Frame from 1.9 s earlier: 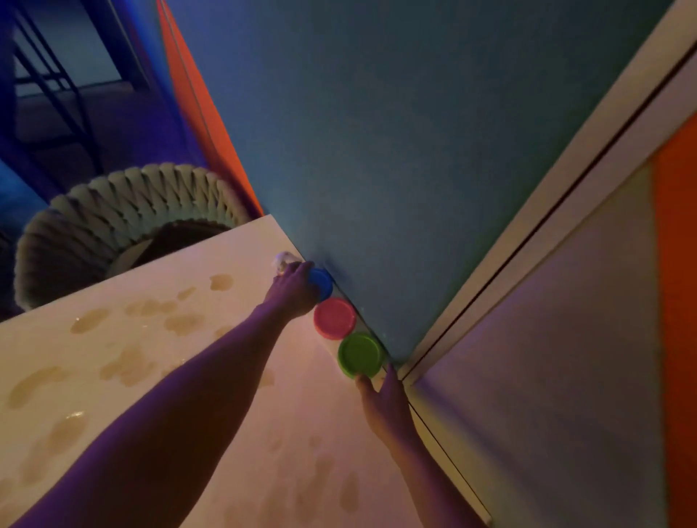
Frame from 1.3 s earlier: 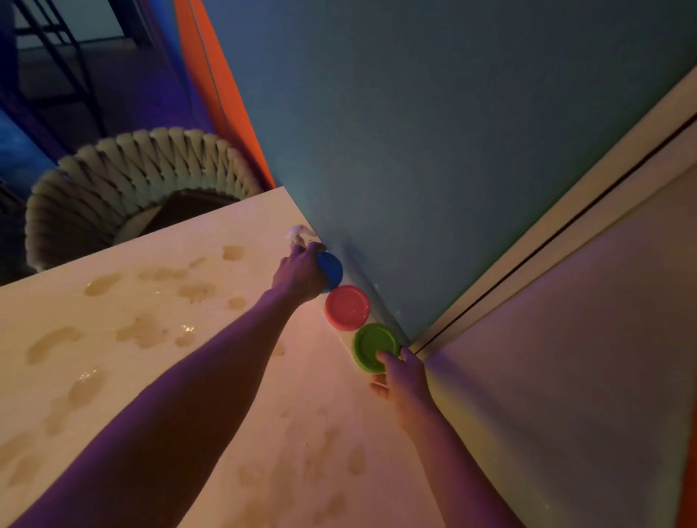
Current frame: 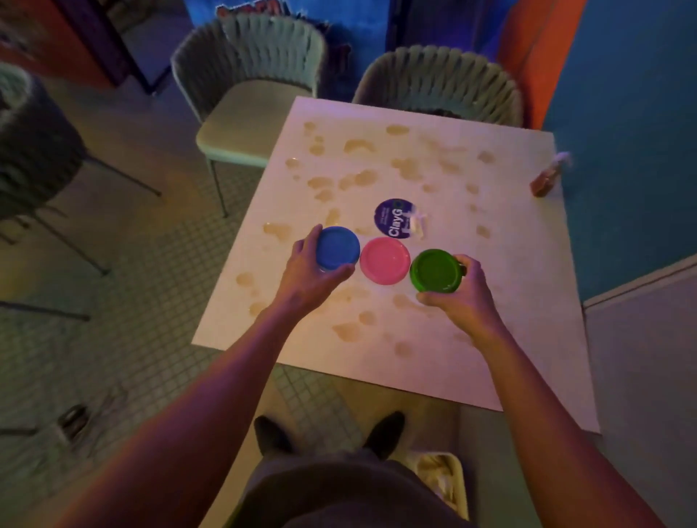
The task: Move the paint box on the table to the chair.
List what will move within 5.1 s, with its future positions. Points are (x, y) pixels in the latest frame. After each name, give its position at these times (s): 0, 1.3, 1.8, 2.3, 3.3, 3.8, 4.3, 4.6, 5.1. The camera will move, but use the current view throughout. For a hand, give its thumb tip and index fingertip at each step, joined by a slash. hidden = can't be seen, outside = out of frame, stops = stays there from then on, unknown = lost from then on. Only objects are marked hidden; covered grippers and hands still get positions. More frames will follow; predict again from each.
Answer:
paint box with blue, pink and green lids: (384, 261) (135, 222) (145, 176) (173, 131) (230, 78) (251, 75) (268, 72) (273, 74) (273, 77)
left hand: (350, 264)/(317, 224) (94, 233)/(72, 208) (109, 178)/(96, 157) (144, 130)/(137, 111) (207, 71)/(202, 69) (231, 71)/(225, 66) (251, 71)/(246, 63) (256, 72)/(252, 64) (252, 71)/(248, 59)
right hand: (416, 299)/(451, 261) (162, 243)/(194, 204) (168, 193)/(201, 165) (190, 148)/(219, 127) (245, 88)/(265, 81) (264, 82)/(286, 79) (280, 72)/(296, 78) (288, 76)/(301, 78) (290, 82)/(304, 85)

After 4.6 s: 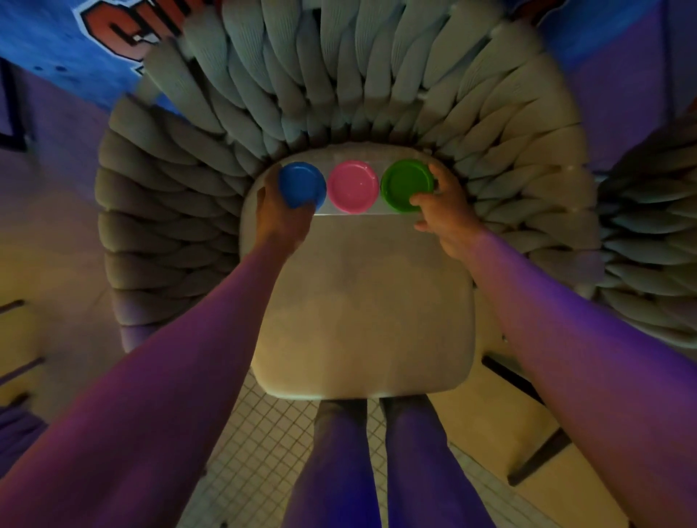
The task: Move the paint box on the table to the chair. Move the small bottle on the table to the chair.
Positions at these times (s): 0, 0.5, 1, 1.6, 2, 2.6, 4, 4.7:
left hand: (309, 202)/(275, 167) (305, 216)/(270, 171) (385, 336)/(366, 265) outside outside outside outside unknown
right hand: (406, 198)/(426, 164) (418, 213)/(440, 185) (523, 337)/(521, 308) outside outside outside outside outside

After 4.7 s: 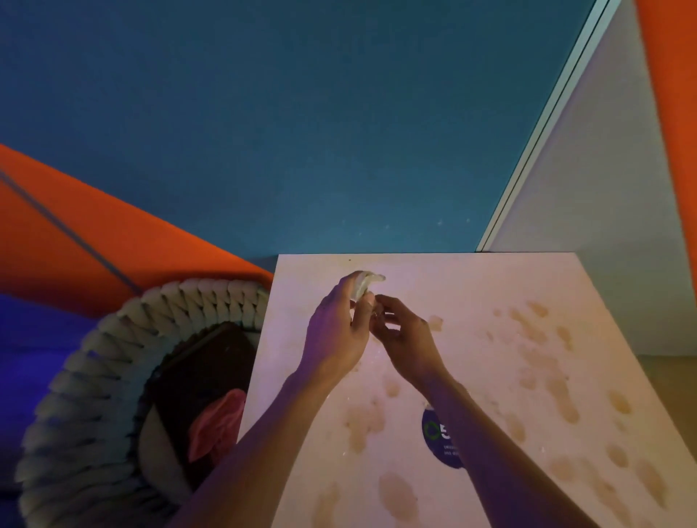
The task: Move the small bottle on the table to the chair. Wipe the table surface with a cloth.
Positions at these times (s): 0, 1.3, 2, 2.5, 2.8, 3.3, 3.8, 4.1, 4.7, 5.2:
small bottle with white top: (366, 296) outside outside outside outside outside stops
left hand: (368, 294)/(363, 271) outside outside unknown
right hand: (369, 321)/(370, 302) outside outside outside outside outside outside (152, 484)/(146, 479) (204, 403)/(210, 388) (228, 405)/(227, 394)

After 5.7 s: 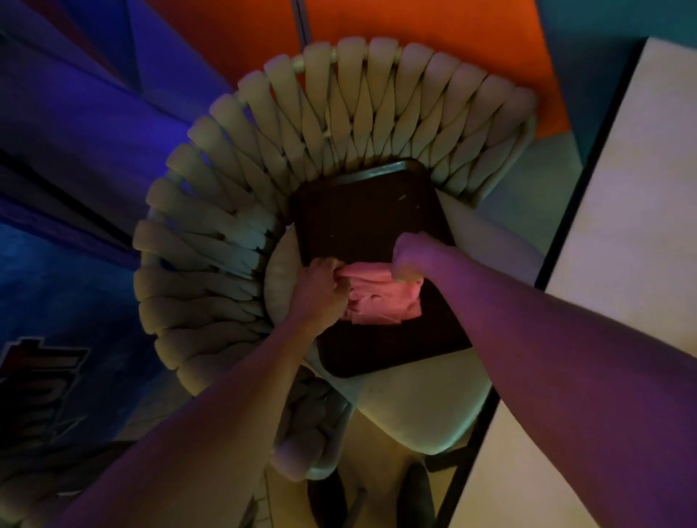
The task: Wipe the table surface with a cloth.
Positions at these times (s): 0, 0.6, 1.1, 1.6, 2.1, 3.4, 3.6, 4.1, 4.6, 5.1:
pink cloth: (380, 293) (479, 284) hidden outside outside outside outside outside outside outside
left hand: (345, 278)/(343, 271) (342, 239)/(340, 188) unknown
right hand: (398, 277)/(399, 268) (544, 216)/(502, 187) unknown

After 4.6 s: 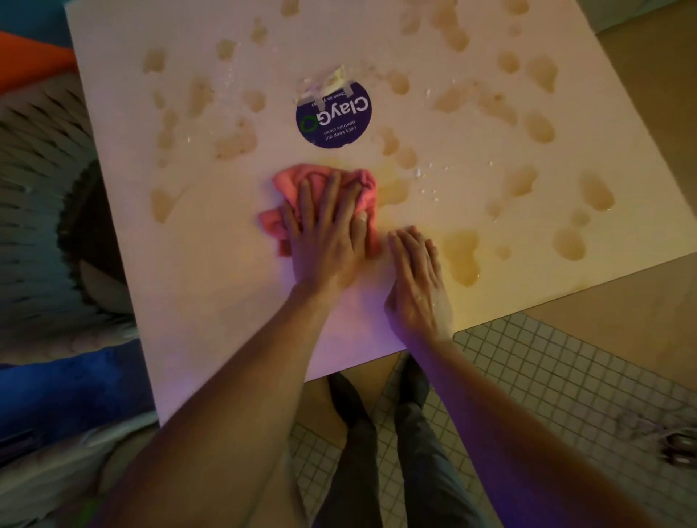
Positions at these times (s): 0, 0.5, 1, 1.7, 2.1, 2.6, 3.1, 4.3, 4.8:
pink cloth: (322, 207) (223, 308) (322, 284) (173, 264) (139, 168) (111, 70) (182, 29) (196, 33) outside
left hand: (353, 215)/(348, 189) (257, 311)/(249, 285) (353, 291)/(347, 259) (199, 254)/(179, 237) (163, 157)/(143, 142) (130, 55)/(112, 43) (206, 26)/(200, 8) (222, 18)/(204, 6) outside
right hand: (410, 279)/(400, 234) (410, 289)/(401, 238) (408, 287)/(399, 239) (317, 187)/(320, 157) (257, 107)/(262, 80) (255, 91)/(258, 59) (255, 92)/(259, 60) (306, 51)/(300, 21) (306, 49)/(303, 16)

